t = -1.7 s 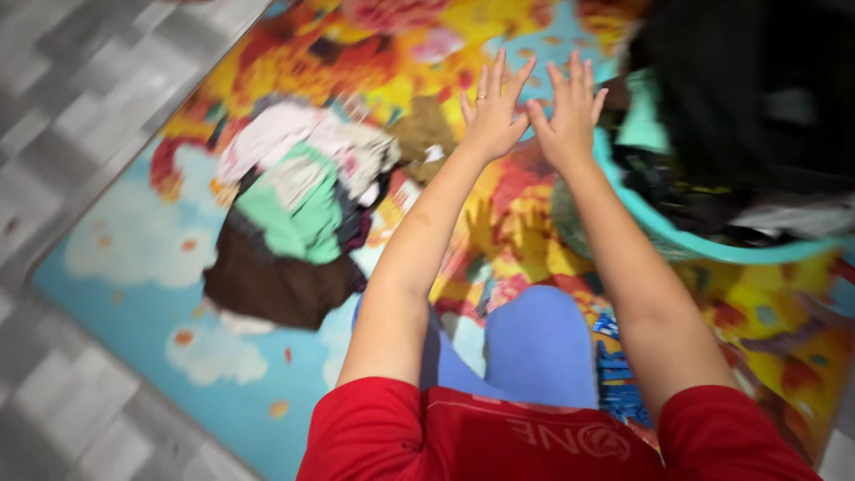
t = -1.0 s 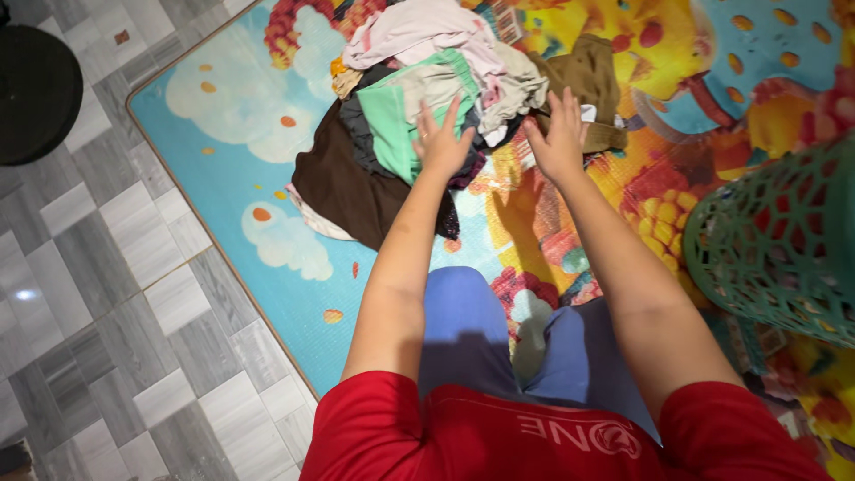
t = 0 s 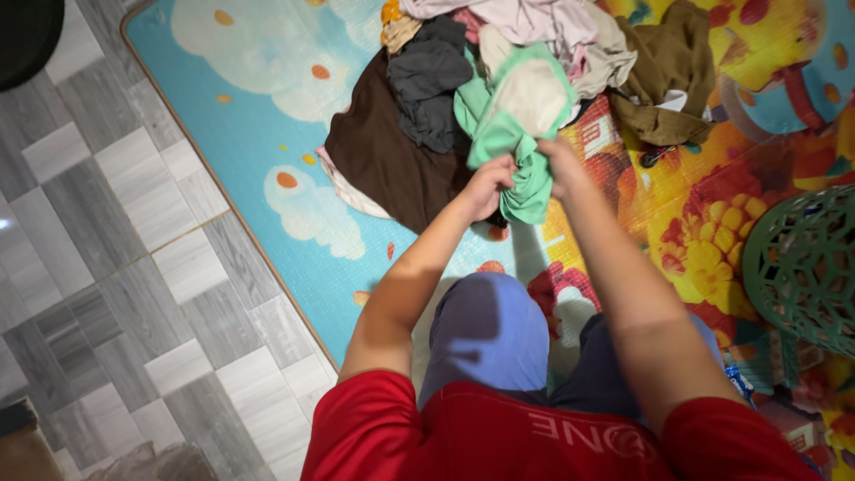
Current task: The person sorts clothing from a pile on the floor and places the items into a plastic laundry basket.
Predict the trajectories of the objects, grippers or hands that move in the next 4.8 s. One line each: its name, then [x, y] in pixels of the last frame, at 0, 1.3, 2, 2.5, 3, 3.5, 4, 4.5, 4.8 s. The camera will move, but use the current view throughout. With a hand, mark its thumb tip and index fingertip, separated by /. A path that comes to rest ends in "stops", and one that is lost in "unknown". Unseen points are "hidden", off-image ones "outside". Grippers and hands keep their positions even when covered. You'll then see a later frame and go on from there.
mint green and cream shorts: [517, 127] [617, 146] outside outside outside outside outside stops
dark brown garment: [381, 154] [496, 115] outside outside outside outside outside outside outside
left hand: [509, 177]/[509, 170] [502, 56]/[499, 56] outside outside outside outside outside outside outside
right hand: [546, 131]/[532, 126] [605, 105]/[621, 83] outside outside outside outside outside outside outside

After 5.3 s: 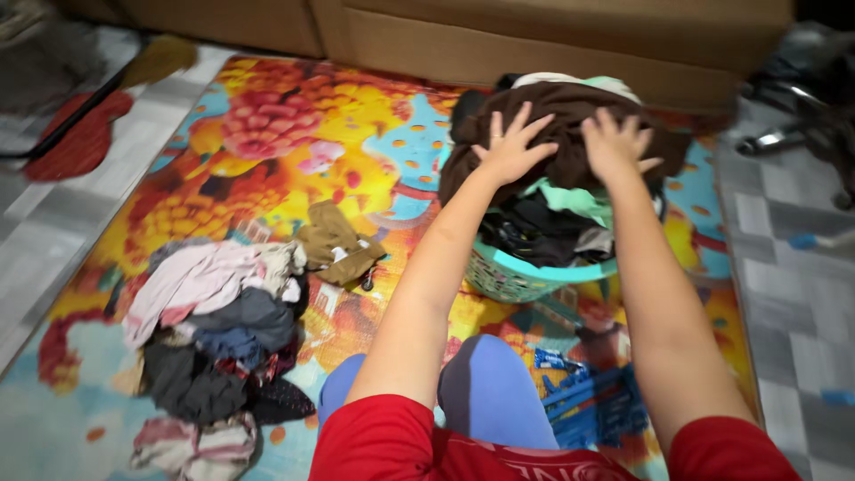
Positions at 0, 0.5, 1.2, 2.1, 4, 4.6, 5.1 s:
dark gray garment: [191, 383] [191, 383] [191, 383] [189, 312] [658, 39] [663, 64] [696, 27]
pink and white striped garment: [196, 446] [196, 446] [196, 446] [196, 446] outside outside outside
left hand: [554, 149]/[545, 116] [396, 144]/[382, 122] [235, 349]/[203, 341] [221, 313]/[224, 307] outside outside unknown
right hand: [579, 126]/[602, 105] [389, 140]/[407, 101] [306, 282]/[303, 245] [265, 320]/[270, 281] outside [572, 125]/[583, 80] [587, 39]/[586, 31]

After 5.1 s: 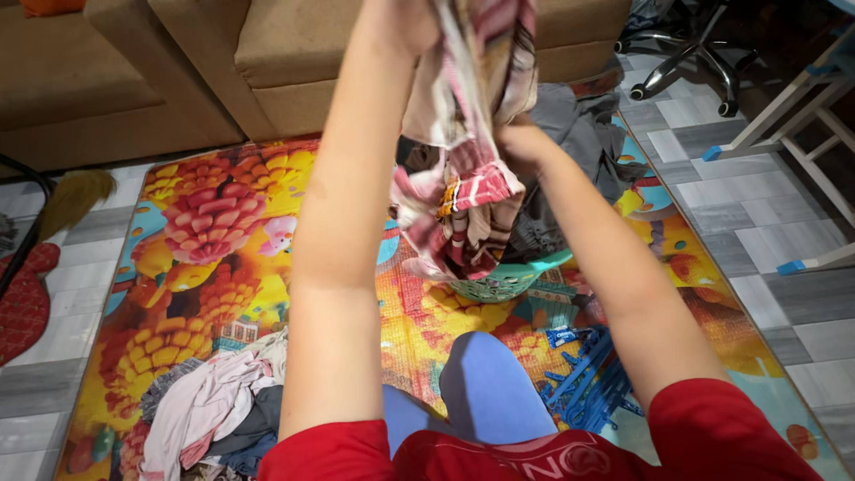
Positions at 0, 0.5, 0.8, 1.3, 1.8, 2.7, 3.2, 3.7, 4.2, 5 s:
pink and white striped garment: [468, 147] [491, 114] [492, 161] [487, 190] stops
blue garment: [218, 477] [218, 477] [218, 477] [218, 477] [218, 477] [218, 477] [218, 477] [277, 384] [305, 330] [317, 290]
black garment with pink speckles: outside outside outside outside outside outside outside outside [327, 469] [193, 370]
right hand: [480, 121]/[477, 108] outside [510, 169]/[529, 116] [471, 183]/[486, 144] [449, 180]/[448, 145] [292, 337]/[281, 304] [326, 402]/[306, 376] [312, 360]/[298, 342] [341, 315]/[337, 307] [266, 286]/[260, 279]

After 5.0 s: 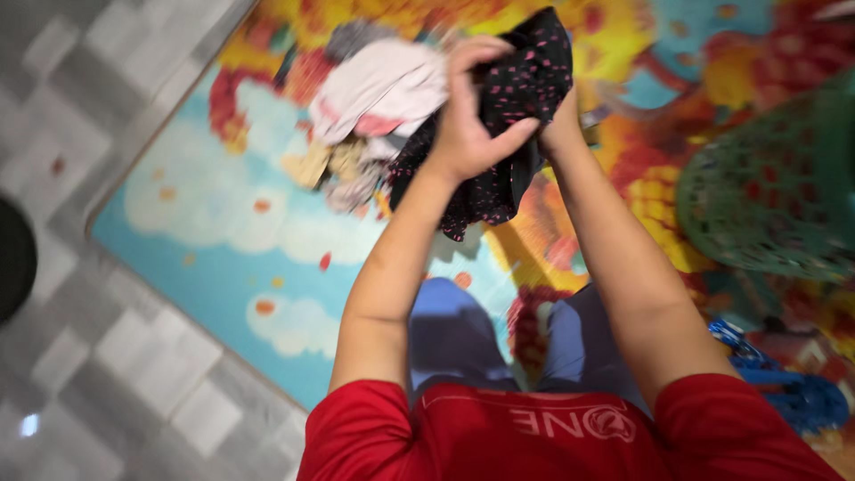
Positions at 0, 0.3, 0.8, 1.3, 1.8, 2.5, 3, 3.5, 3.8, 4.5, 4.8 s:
blue garment: [589, 118] [648, 96] [843, 46] outside outside outside outside stops
black garment with pink speckles: [508, 120] [624, 80] outside outside outside outside stops
khaki pants with white pockets: [522, 109] [522, 109] [522, 109] [522, 109] [522, 109] [522, 109] [522, 109] [522, 109] [522, 109] [527, 152] [525, 144]
left hand: [530, 121]/[491, 54] [574, 107]/[576, 52] outside outside outside [805, 108]/outside [754, 104]/[800, 11] [526, 88]/[530, 16] [480, 121]/[485, 62] [473, 172]/[481, 124] [480, 171]/[486, 124]
right hand: [524, 79]/[520, 68] [648, 47]/[634, 34] outside outside outside [815, 58]/outside [817, 35]/outside [566, 92]/[594, 62] [526, 129]/[552, 104] [501, 203]/[522, 194] [514, 191]/[511, 194]

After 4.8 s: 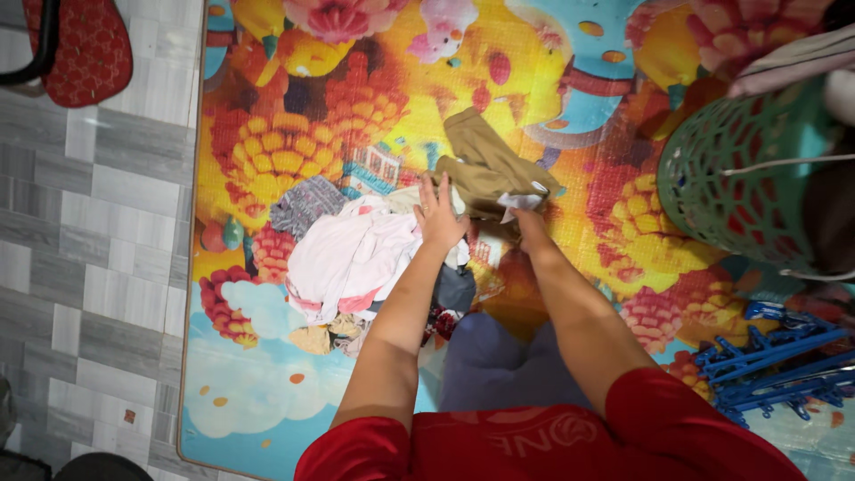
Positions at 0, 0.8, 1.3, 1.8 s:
khaki pants with white pockets: [494, 167] [555, 253] [703, 244] outside
left hand: [466, 219]/[443, 172] [493, 184]/[512, 137] [586, 164]/[544, 133] outside
right hand: [508, 205]/[505, 205] [515, 175]/[518, 155] [721, 160]/[706, 111] outside

